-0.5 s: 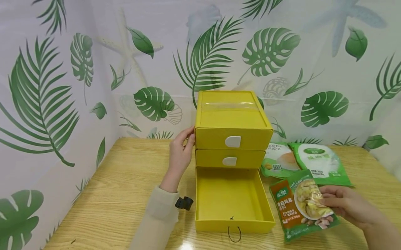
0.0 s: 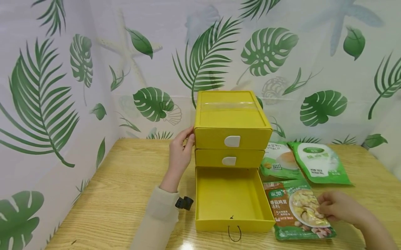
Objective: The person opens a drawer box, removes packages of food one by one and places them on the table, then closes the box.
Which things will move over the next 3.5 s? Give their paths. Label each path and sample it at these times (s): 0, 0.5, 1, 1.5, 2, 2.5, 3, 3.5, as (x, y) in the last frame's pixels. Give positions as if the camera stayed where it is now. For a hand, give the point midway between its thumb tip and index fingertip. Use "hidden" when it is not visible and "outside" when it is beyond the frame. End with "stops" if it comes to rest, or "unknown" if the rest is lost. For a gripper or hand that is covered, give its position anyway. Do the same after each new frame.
yellow drawer with black loop pull: (232, 201) (232, 201) (232, 201) (232, 201) (232, 201) (232, 201) (230, 190) hidden
right hand: (313, 201) (311, 201) (289, 186) (266, 194) (244, 235) (243, 232) (238, 208) unknown

